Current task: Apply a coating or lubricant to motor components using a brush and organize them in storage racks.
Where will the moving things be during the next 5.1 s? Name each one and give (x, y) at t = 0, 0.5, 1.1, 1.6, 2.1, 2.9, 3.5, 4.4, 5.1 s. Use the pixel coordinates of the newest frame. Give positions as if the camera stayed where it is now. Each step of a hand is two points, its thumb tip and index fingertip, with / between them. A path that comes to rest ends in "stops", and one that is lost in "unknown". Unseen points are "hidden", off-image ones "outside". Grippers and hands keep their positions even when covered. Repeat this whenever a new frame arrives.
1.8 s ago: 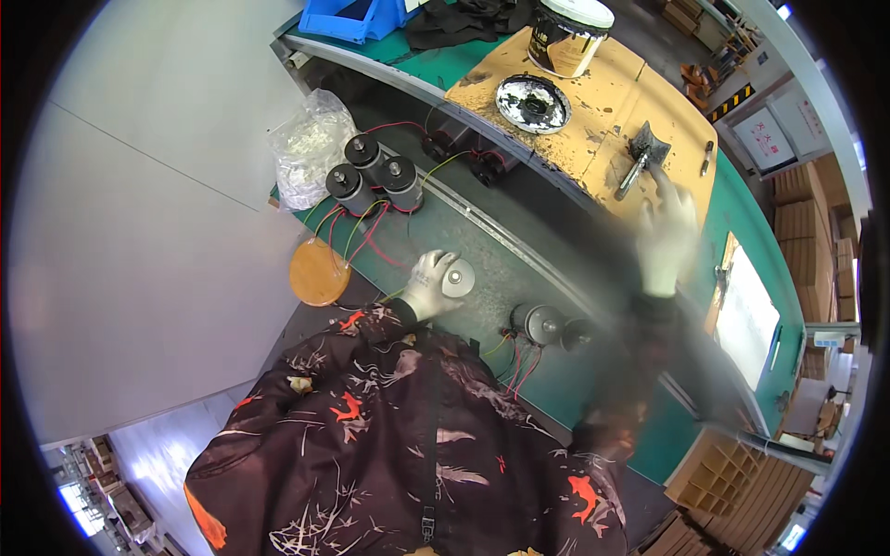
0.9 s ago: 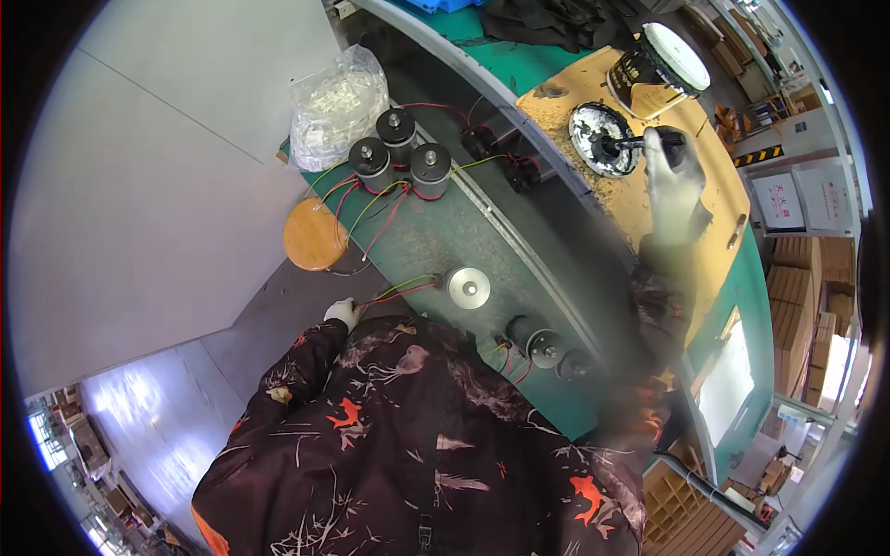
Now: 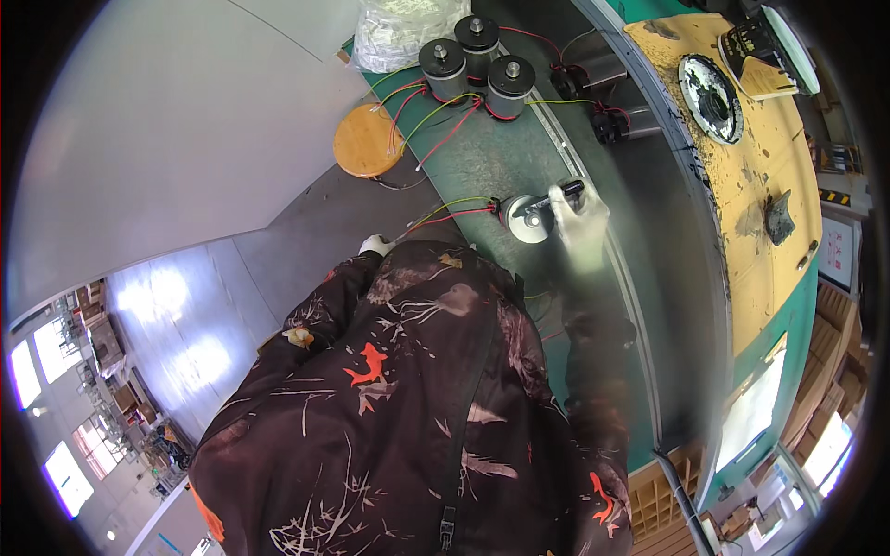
black-handled brush: (551, 199) (548, 199) (577, 199) (576, 200) (580, 212) (594, 243) (552, 202) (519, 151) (580, 350)
grey cylindrical motor with wires: (526, 218) (526, 218) (526, 218) (526, 218) (526, 218) (527, 206) (490, 116) stops
grey cylindrical motor with wires: (626, 125) (626, 125) (626, 125) (626, 125) (626, 125) (626, 125) (626, 125) (626, 125) (589, 189)
left hand: (395, 243)/(387, 243) (398, 244)/(388, 245) (398, 244)/(389, 245) (397, 240)/(389, 240) (462, 203)/(456, 185) (531, 224)/(519, 173) (503, 141)/(478, 97) (464, 164)/(456, 148) (611, 200)/(631, 187)
right hand: (552, 188)/(559, 195) (549, 187)/(555, 192) (589, 187)/(596, 190) (586, 190)/(593, 192) (592, 213)/(598, 212) (630, 265)/(623, 262) (584, 217)/(586, 216) (527, 165)/(537, 161) (586, 374)/(581, 363)

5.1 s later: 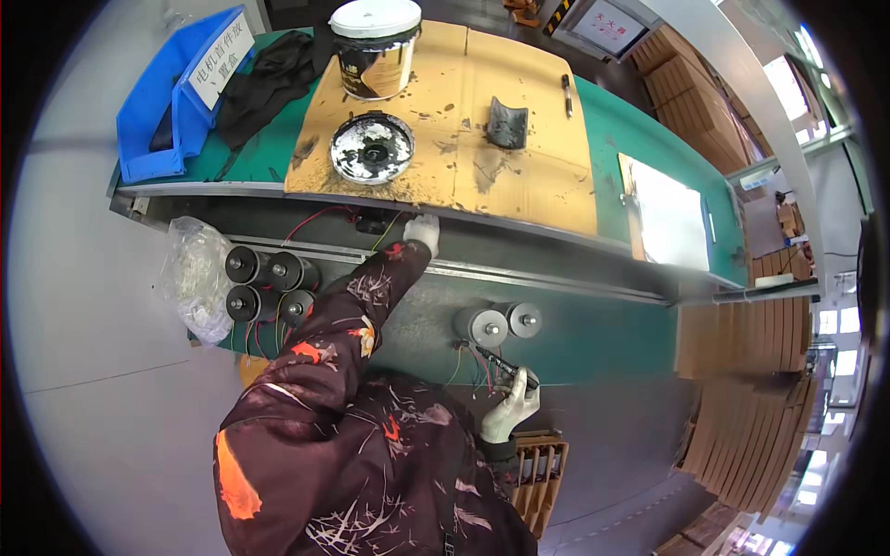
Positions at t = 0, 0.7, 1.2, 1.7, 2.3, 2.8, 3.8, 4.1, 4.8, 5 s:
black-handled brush: (503, 366) (511, 355) (478, 249) (426, 106) (429, 273) (426, 293) (459, 263) (476, 232) (514, 162) (514, 162)
grey cylindrical motor with wires: (407, 270) (421, 322) (416, 335) (412, 333) (412, 333) (412, 333) (412, 333) (412, 333) (421, 320) (414, 320)
left hand: (431, 245)/(432, 220) (444, 287)/(430, 267) (434, 336)/(421, 299) (372, 359)/(368, 355) (346, 403)/(344, 406) (350, 411)/(349, 417) (344, 410)/(343, 414) (353, 376)/(336, 368) (326, 330)/(342, 330) (289, 305)/(318, 313)
right hand: (525, 372)/(516, 369) (538, 364)/(529, 359) (548, 267)/(541, 263) (412, 106)/(427, 106) (425, 264)/(432, 262) (421, 288)/(428, 289) (483, 249)/(478, 239) (520, 190)/(540, 163) (440, 318)/(408, 323) (438, 310)/(420, 301)

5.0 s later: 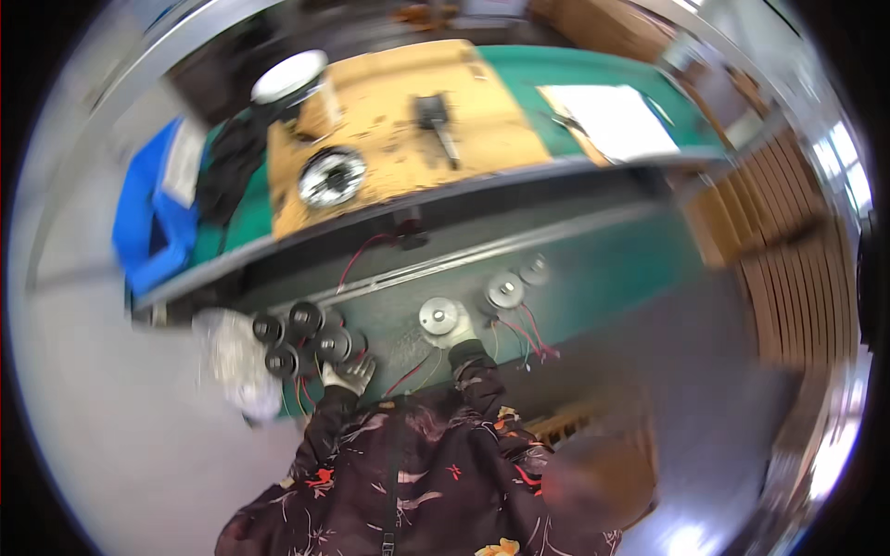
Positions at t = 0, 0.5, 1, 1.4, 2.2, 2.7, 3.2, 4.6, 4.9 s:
grey cylindrical motor with wires: (341, 346) (349, 372) (413, 419) (533, 450) (552, 495) (579, 518) (576, 534) (585, 511) (585, 511)
grey cylindrical motor with wires: (441, 318) (482, 423) outside (525, 546) (563, 484) stops
left hand: (325, 355)/(355, 354) (331, 324)/(353, 326) (393, 374)/(399, 377) (498, 418)/(492, 419) (534, 493)/(524, 494) (554, 510)/(556, 498) (576, 523)/(576, 518) (506, 484)/(505, 475) (515, 484)/(511, 475)
right hand: (459, 302)/(440, 301) (493, 416)/(486, 405) outside/(521, 542) (534, 554)/(531, 542) (559, 484)/(567, 475) (525, 521)/(530, 522) (510, 532)/(510, 532) (558, 516)/(558, 515) (571, 479)/(578, 480)

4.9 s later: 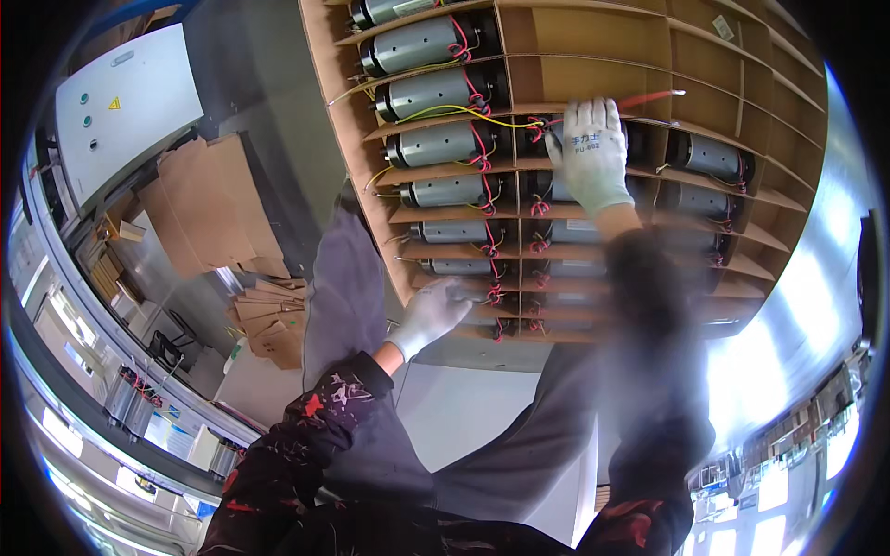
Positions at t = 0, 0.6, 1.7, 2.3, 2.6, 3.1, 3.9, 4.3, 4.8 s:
left hand: (465, 302)/(456, 284) (463, 250)/(447, 205) (520, 175)/(529, 160) (527, 184)/(542, 160) (520, 176)/(528, 157) (516, 179)/(529, 153) (485, 308)/(484, 281) (489, 300)/(488, 273) (488, 298)/(488, 271)
right hand: (555, 133)/(576, 103) (525, 143)/(537, 148) (550, 186)/(559, 160) (546, 182)/(561, 163) (548, 181)/(556, 169) (618, 181)/(619, 165) (655, 195)/(667, 164) (665, 156)/(671, 155) (658, 143)/(664, 146)

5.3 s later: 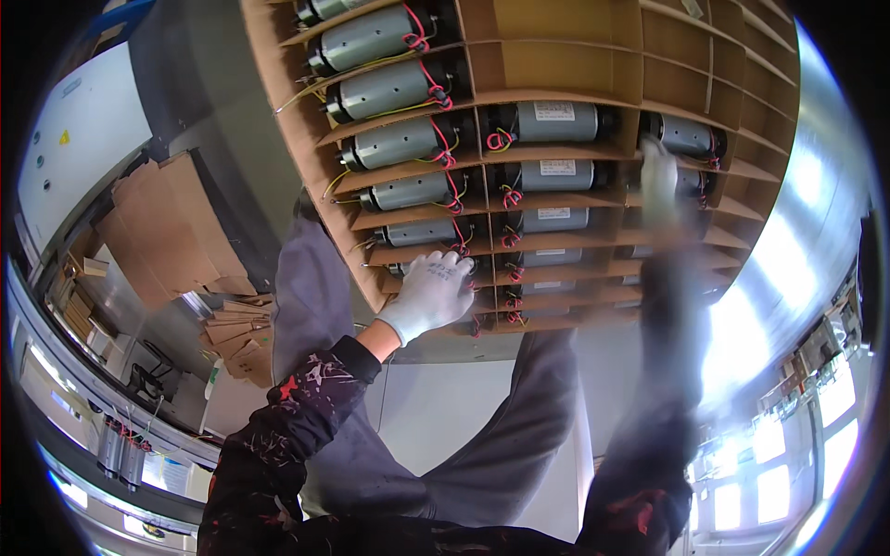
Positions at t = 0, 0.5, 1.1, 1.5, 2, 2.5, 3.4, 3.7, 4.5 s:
black-handled brush: hidden hidden (123, 494) (123, 494) (123, 494) (123, 494) (123, 494) (129, 494) (151, 512)
grey cylindrical motor with wires: hidden hidden (94, 405) (94, 405) hidden hidden (196, 452) (191, 480) (188, 477)
left hand: (480, 294)/(478, 264) (345, 317)/(328, 277) (230, 456)/(220, 448) (191, 426)/(185, 410) (283, 470)/(289, 467) (222, 450)/(231, 443) (171, 443)/(174, 437) (185, 474)/(186, 473) (309, 448)/(313, 437)
right hand: (660, 146)/(654, 148) (573, 425)/(581, 414) (187, 369)/(215, 313) (130, 485)/(124, 471) (102, 333)/(97, 321) (141, 374)/(141, 363) (181, 503)/(177, 490) (123, 493)/(129, 498) (158, 519)/(153, 511)

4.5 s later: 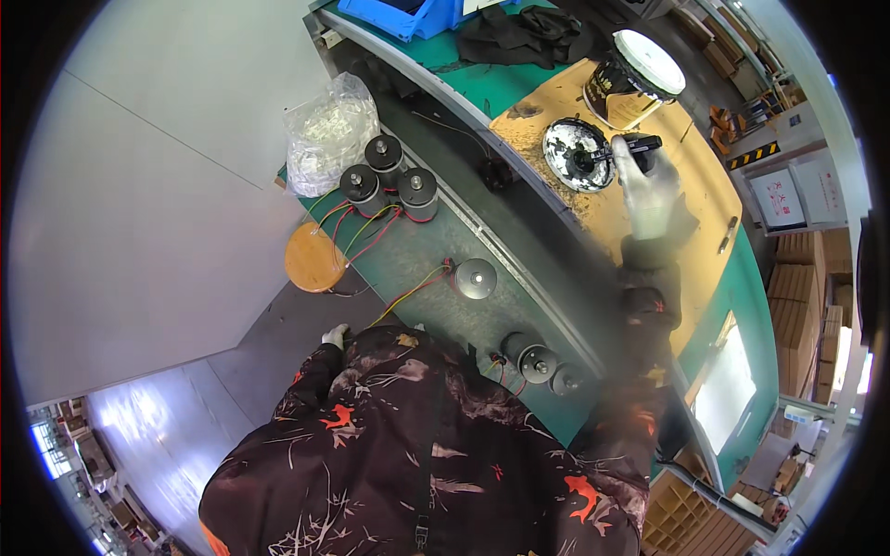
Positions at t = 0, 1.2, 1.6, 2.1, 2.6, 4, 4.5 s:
black-handled brush: (626, 149) (487, 255) (488, 257) (490, 260) (642, 159) (536, 289) (649, 245)
left hand: (343, 325)/(346, 324) (355, 342)/(354, 348) (352, 346)/(349, 349) (350, 343)/(353, 351) (358, 346)/(354, 350) (351, 336)/(350, 340) (445, 299)/(440, 258)
right hand: (612, 140)/(620, 147) (478, 250)/(491, 255) (474, 253)/(483, 256) (474, 255)/(484, 257) (634, 147)/(637, 153) (545, 278)/(547, 278) (641, 255)/(661, 242)

